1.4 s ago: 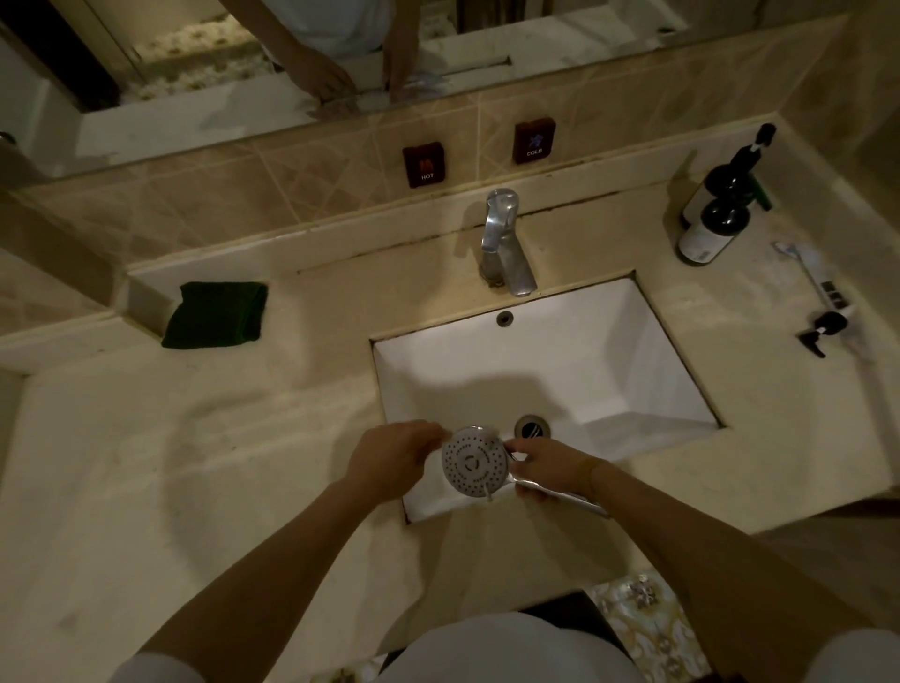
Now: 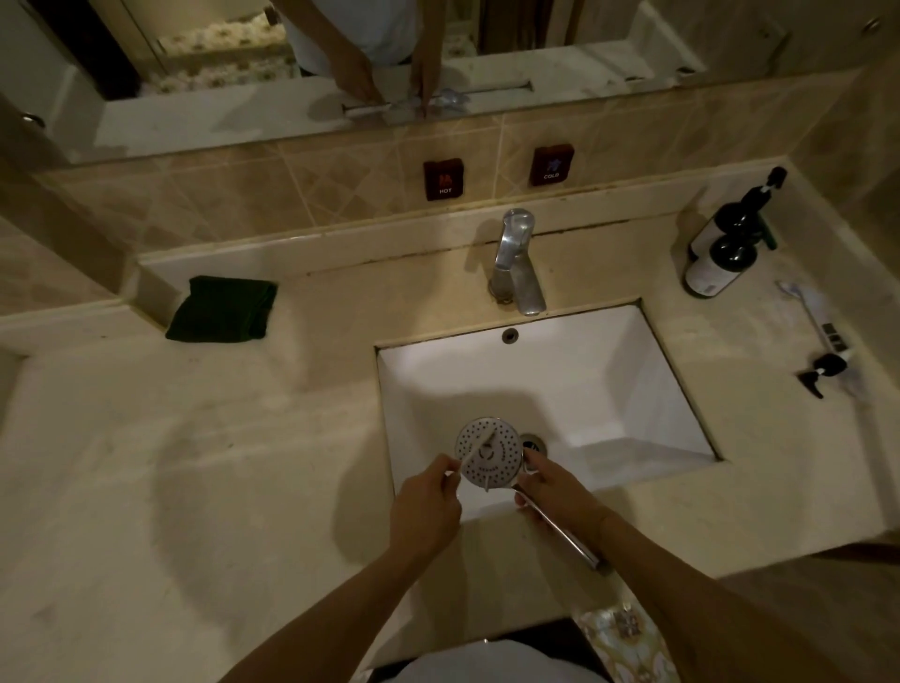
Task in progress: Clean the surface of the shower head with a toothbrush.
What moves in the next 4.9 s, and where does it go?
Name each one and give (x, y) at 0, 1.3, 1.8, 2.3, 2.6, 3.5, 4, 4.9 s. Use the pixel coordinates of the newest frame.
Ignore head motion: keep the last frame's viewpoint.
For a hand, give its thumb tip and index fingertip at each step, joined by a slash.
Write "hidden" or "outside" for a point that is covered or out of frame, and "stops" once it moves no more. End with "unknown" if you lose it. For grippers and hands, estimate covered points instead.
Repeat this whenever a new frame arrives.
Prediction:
white toothbrush with dark bristles: (465, 459) (450, 480) (432, 491) (448, 479) (439, 460) (465, 491) (447, 473) (473, 443)
left hand: (452, 469)/(458, 466) (439, 480)/(449, 481) (425, 491)/(437, 489) (434, 487)/(444, 486) (427, 465)/(435, 464) (449, 491)/(456, 489) (435, 482)/(443, 480) (443, 452)/(466, 448)

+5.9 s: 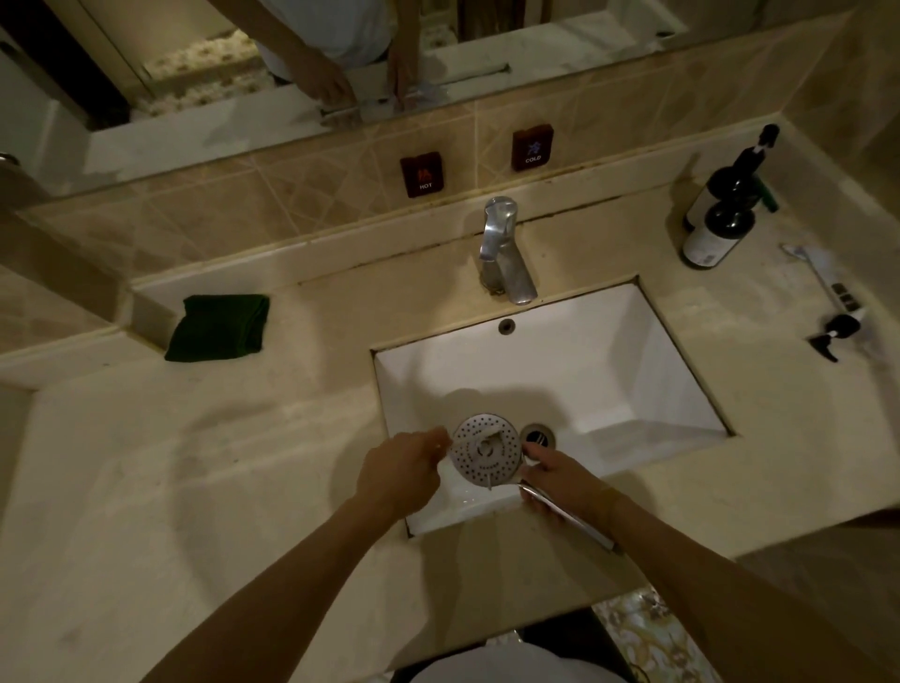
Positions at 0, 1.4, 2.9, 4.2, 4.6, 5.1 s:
chrome handheld shower head: (494, 456) (490, 459) (495, 454) (493, 455) (498, 450) (513, 439)
white toothbrush with dark bristles: (458, 444) (432, 462) (432, 467) (437, 482) (413, 485) (243, 502)
left hand: (441, 454)/(453, 450) (413, 462)/(423, 461) (421, 468)/(429, 463) (413, 485)/(427, 475) (393, 487)/(404, 480) (258, 499)/(259, 501)

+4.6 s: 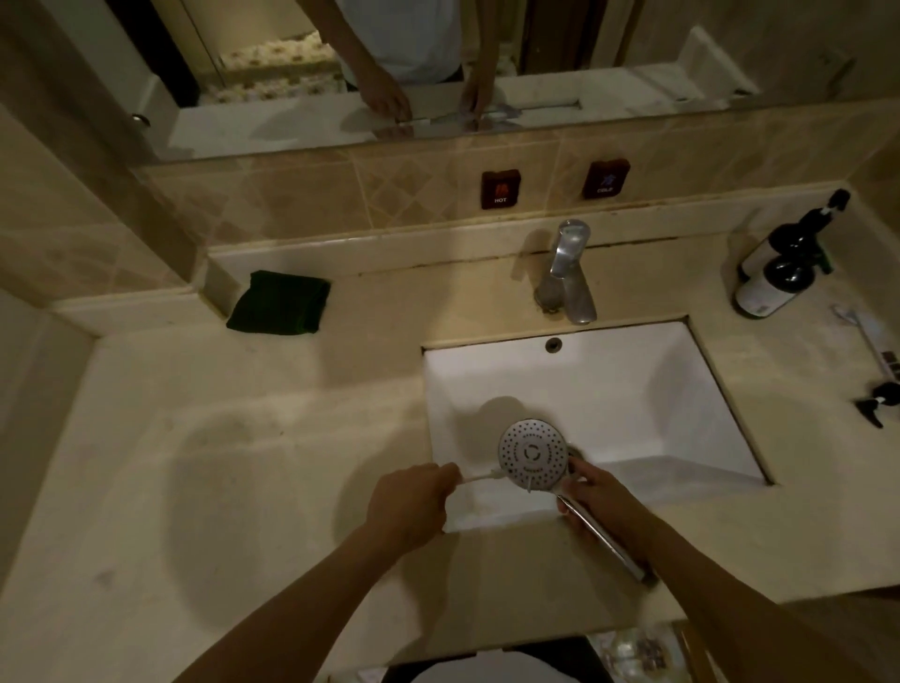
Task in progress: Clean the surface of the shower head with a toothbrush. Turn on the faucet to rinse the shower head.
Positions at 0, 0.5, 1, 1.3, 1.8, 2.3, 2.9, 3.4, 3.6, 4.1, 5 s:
chrome handheld shower head: (539, 462) (554, 453) (585, 429) (618, 394) (595, 378) (590, 375) (585, 383) (580, 387) (581, 386) (578, 387) (572, 388)
white toothbrush with dark bristles: (465, 479) (299, 470) (336, 452) (362, 439) hidden hidden hidden hidden hidden hidden hidden
left hand: (435, 481)/(444, 476) (301, 472)/(301, 475) (385, 397)/(370, 379) (551, 301)/(544, 256) (563, 277)/(590, 220) (564, 267)/(596, 214) (566, 264)/(592, 212) (565, 265)/(597, 216) stops
right hand: (567, 481)/(551, 465) (572, 480)/(559, 469) (601, 451)/(591, 443) (632, 412)/(624, 403) (607, 401)/(598, 392) (598, 397)/(599, 369) (596, 403)/(596, 375) (594, 408)/(590, 379) (593, 408)/(589, 379) (575, 370)/(584, 378) (568, 402)/(577, 378)

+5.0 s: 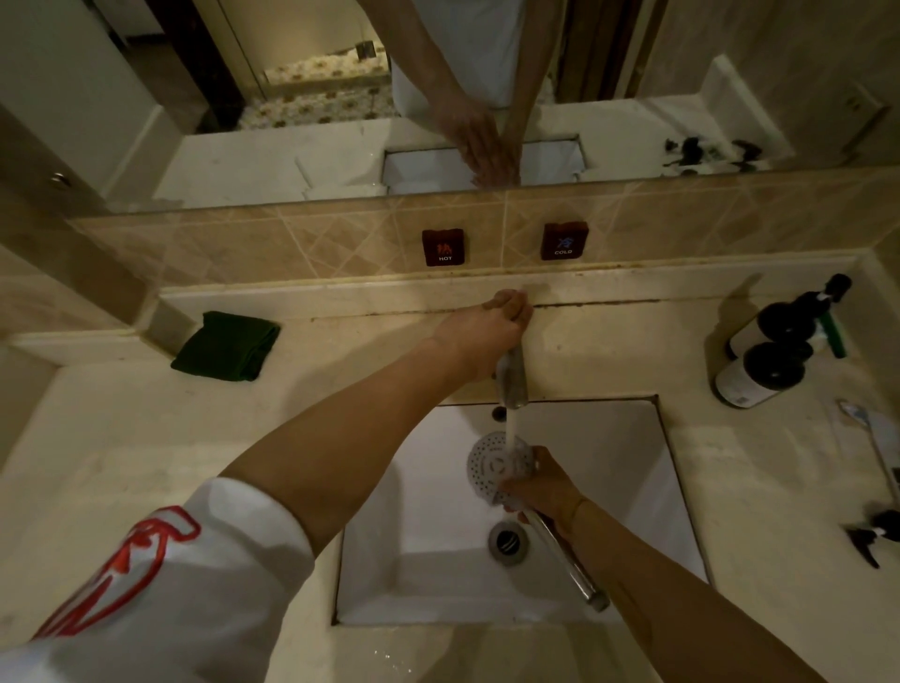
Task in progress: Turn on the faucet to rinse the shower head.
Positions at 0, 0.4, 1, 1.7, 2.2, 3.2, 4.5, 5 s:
chrome handheld shower head: (502, 473) (517, 450) (515, 468) (496, 434) (538, 432) (510, 455) (517, 449) (516, 450)
right hand: (493, 490)/(511, 461) (511, 464)/(528, 441) (514, 479)/(515, 461) (496, 464)/(507, 424) (525, 450)/(518, 435) (509, 475)/(507, 451) (510, 439)/(511, 447) (515, 437)/(505, 454)

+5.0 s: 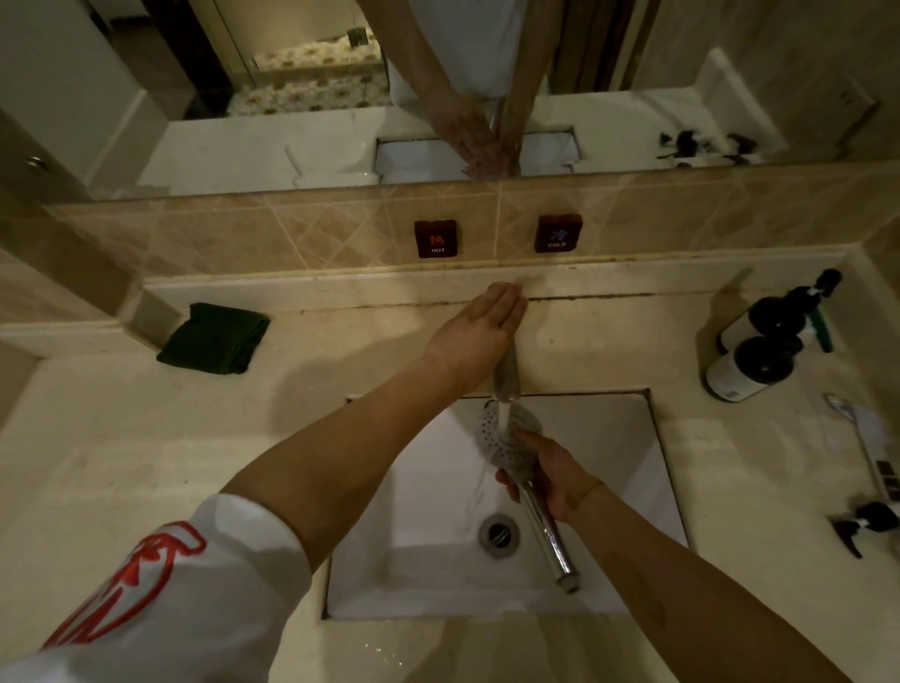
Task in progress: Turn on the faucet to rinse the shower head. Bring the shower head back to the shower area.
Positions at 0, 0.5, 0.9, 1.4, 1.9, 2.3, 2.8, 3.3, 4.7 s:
chrome handheld shower head: (509, 444) (510, 443) (539, 443) (554, 431) (504, 451) (542, 491) outside hidden hidden
chrome faucet lever: hidden (501, 295) (490, 318) (490, 318) (490, 318) (490, 318) (490, 318) hidden hidden
left hand: (489, 342)/(523, 290) (477, 363)/(538, 314) (507, 443)/(526, 387) (580, 484)/(551, 418) (496, 491)/(496, 445) (517, 530)/(533, 464) outside unknown
right hand: (507, 430)/(498, 448) (511, 432)/(503, 443) (530, 441)/(532, 434) (541, 439)/(558, 420) (520, 467)/(527, 435) (558, 519)/(592, 479) outside unknown

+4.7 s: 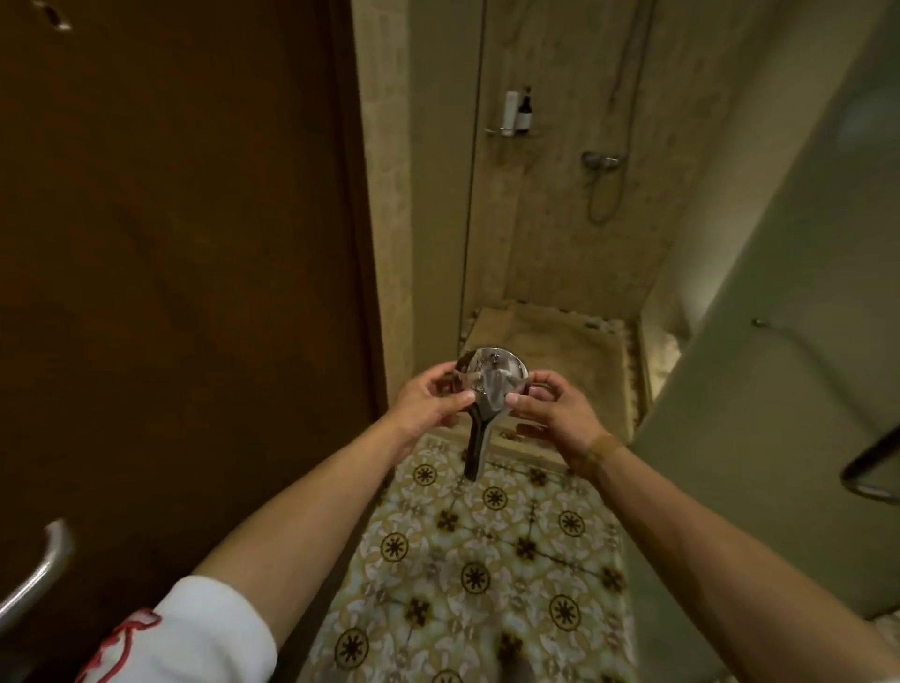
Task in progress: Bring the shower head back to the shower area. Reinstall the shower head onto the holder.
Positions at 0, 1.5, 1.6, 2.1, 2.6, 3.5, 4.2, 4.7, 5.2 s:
chrome handheld shower head: (491, 389) (595, 214) (599, 206) (618, 172) (632, 141) (627, 115) (658, 57) (673, 10) outside
metal shower hose: (631, 120) (631, 120) (631, 120) (631, 120) (631, 120) (631, 120) (631, 120) (631, 120) (644, 47)
left hand: (476, 397)/(458, 363) (587, 211)/(583, 205) (590, 206)/(587, 200) (612, 170)/(610, 165) (624, 143)/(623, 136) (621, 116)/(622, 111) (652, 60)/(652, 55) (665, 5)/outside outside
right hand: (504, 403)/(518, 385) (606, 214)/(611, 215) (608, 208)/(612, 210) (629, 172)/(631, 171) (640, 141)/(641, 142) (635, 113)/(637, 111) (657, 63)/(663, 56) (671, 16)/(680, 8) outside

